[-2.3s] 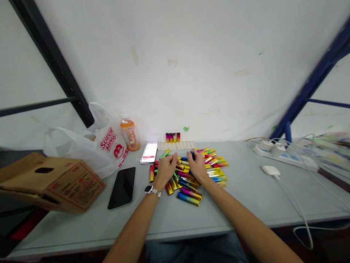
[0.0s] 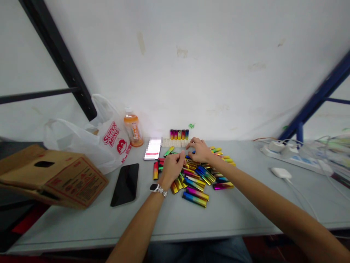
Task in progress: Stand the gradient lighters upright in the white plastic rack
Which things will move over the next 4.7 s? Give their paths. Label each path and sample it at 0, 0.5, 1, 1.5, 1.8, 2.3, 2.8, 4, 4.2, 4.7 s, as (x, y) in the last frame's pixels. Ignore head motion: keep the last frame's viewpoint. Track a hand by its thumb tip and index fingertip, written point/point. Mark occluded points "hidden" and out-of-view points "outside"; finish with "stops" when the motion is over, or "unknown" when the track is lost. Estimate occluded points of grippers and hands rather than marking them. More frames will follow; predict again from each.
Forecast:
blue-gold gradient lighter: (189, 154) (190, 152) (198, 146) (202, 153) (201, 153) (201, 154) (201, 155) (168, 136) stops
left hand: (185, 152)/(185, 165) (184, 152)/(185, 165) (184, 151)/(185, 164) (186, 152)/(187, 165) (186, 152)/(186, 165) (187, 152)/(187, 165) (187, 153)/(187, 165) (185, 154)/(186, 168) (179, 154)/(178, 165) (168, 151)/(166, 151)
right hand: (189, 153)/(187, 148) (190, 155)/(190, 152) (197, 143)/(195, 143) (196, 151)/(199, 160) (196, 153)/(199, 160) (195, 153)/(199, 162) (194, 153)/(196, 158) (167, 132)/(166, 132) (167, 132)/(166, 133) (170, 136)/(168, 131)

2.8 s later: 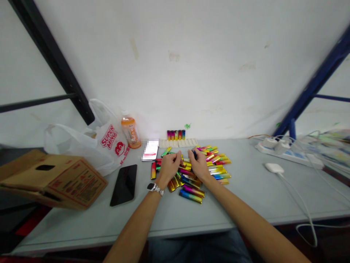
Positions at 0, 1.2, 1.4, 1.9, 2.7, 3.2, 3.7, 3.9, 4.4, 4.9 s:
blue-gold gradient lighter: (195, 153) (165, 137) stops
green-gold gradient lighter: (166, 151) (166, 151) (166, 151) (170, 149) (177, 146) (172, 147) (180, 153) stops
left hand: (182, 152)/(182, 164) (180, 154)/(182, 167) (174, 154)/(174, 164) (164, 152)/(162, 152) (181, 145)/(179, 146) (177, 144)/(178, 146) (179, 146)/(182, 158) (178, 147)/(182, 158) (179, 149)/(182, 158) (174, 144)/(181, 158)
right hand: (189, 152)/(190, 157) (164, 133)/(162, 134) (163, 133)/(163, 134) (165, 136)/(164, 132) (189, 146)/(188, 147) (185, 152)/(187, 157) (186, 152)/(188, 161) (186, 153)/(188, 161) (186, 153)/(187, 161) (181, 154)/(182, 152)

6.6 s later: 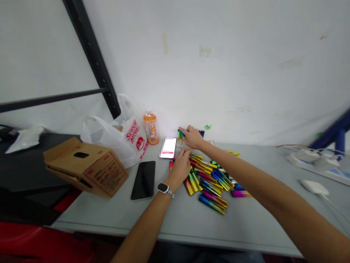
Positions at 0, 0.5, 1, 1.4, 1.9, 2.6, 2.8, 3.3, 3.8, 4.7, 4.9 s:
green-gold gradient lighter: hidden (195, 154) (221, 145) (230, 152) (231, 154) (233, 155) (233, 154) (231, 151) (214, 134) (210, 134) (211, 135)
left hand: (187, 158)/(194, 152) (185, 157)/(192, 152) (198, 143)/(202, 143) (202, 157)/(207, 157) (202, 156)/(207, 158) (204, 158)/(208, 160) stops
right hand: (184, 137)/(180, 130) (198, 157)/(197, 156) (211, 143)/(212, 147) (216, 147)/(218, 157) (217, 151)/(219, 159) (219, 150)/(221, 160) (220, 151)/(220, 159) (218, 149)/(217, 148) (213, 133)/(212, 132) (209, 132)/(207, 132) (210, 136)/(206, 130)

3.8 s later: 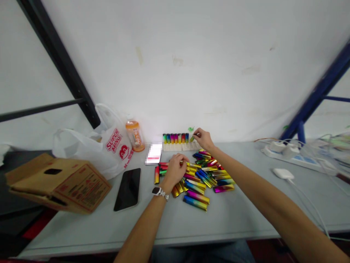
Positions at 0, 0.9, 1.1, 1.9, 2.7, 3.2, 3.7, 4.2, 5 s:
blue-gold gradient lighter: (197, 156) (197, 156) (197, 156) (198, 154) (201, 157) (201, 159) (200, 158) (198, 150) (195, 138)
right hand: (194, 136)/(193, 135) (191, 135)/(190, 135) (192, 139)/(189, 134) (198, 155)/(199, 154) (194, 154)/(197, 163) (193, 157)/(197, 165) (194, 156)/(197, 164) (194, 152)/(193, 151) (197, 136)/(195, 135)

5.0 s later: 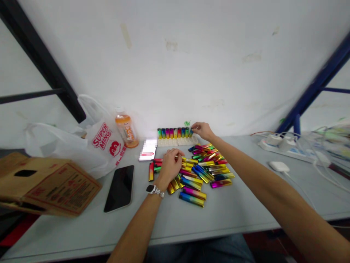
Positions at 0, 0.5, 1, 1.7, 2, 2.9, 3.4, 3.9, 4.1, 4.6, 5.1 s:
pink-gold gradient lighter: hidden hidden hidden (192, 139) (173, 145) (172, 139) (201, 144) (202, 149) (201, 149) (201, 150) (200, 132)
left hand: (179, 155)/(184, 157) (179, 156)/(183, 158) (179, 157)/(184, 158) (179, 156)/(183, 157) (177, 155)/(182, 156) (161, 151)/(165, 151) (180, 157)/(184, 158) (181, 158)/(185, 159) stops
right hand: (193, 130)/(191, 129) (193, 129)/(191, 129) (194, 136)/(193, 128) (198, 137)/(196, 140) (194, 143)/(192, 146) (171, 144)/(175, 146) (194, 141)/(196, 150) (195, 147)/(197, 155) (193, 146)/(196, 156) (194, 147)/(195, 155) (197, 132)/(197, 132)

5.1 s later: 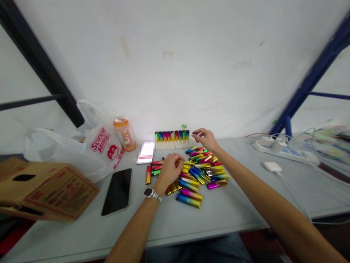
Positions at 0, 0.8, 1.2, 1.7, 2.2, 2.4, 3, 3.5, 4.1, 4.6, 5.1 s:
blue-gold gradient lighter: (191, 150) (191, 150) (191, 150) (191, 150) (191, 150) (191, 150) (186, 151) (185, 144) (194, 153) (194, 154) (189, 150)
left hand: (180, 162)/(184, 163) (179, 162)/(184, 163) (179, 162)/(184, 164) (180, 162)/(184, 164) (180, 163)/(184, 164) (180, 163)/(184, 164) (179, 162)/(183, 163) (175, 159)/(181, 161) (174, 156)/(179, 159) (175, 157)/(180, 160) (173, 161)/(178, 164)
right hand: (193, 135)/(194, 135) (194, 133)/(192, 133) (193, 131)/(192, 131) (193, 132)/(190, 131) (193, 134)/(190, 132) (194, 138)/(190, 131) (189, 153)/(186, 150) (186, 138)/(190, 138) (187, 150)/(190, 158) (186, 150)/(189, 159) (184, 149)/(186, 150)

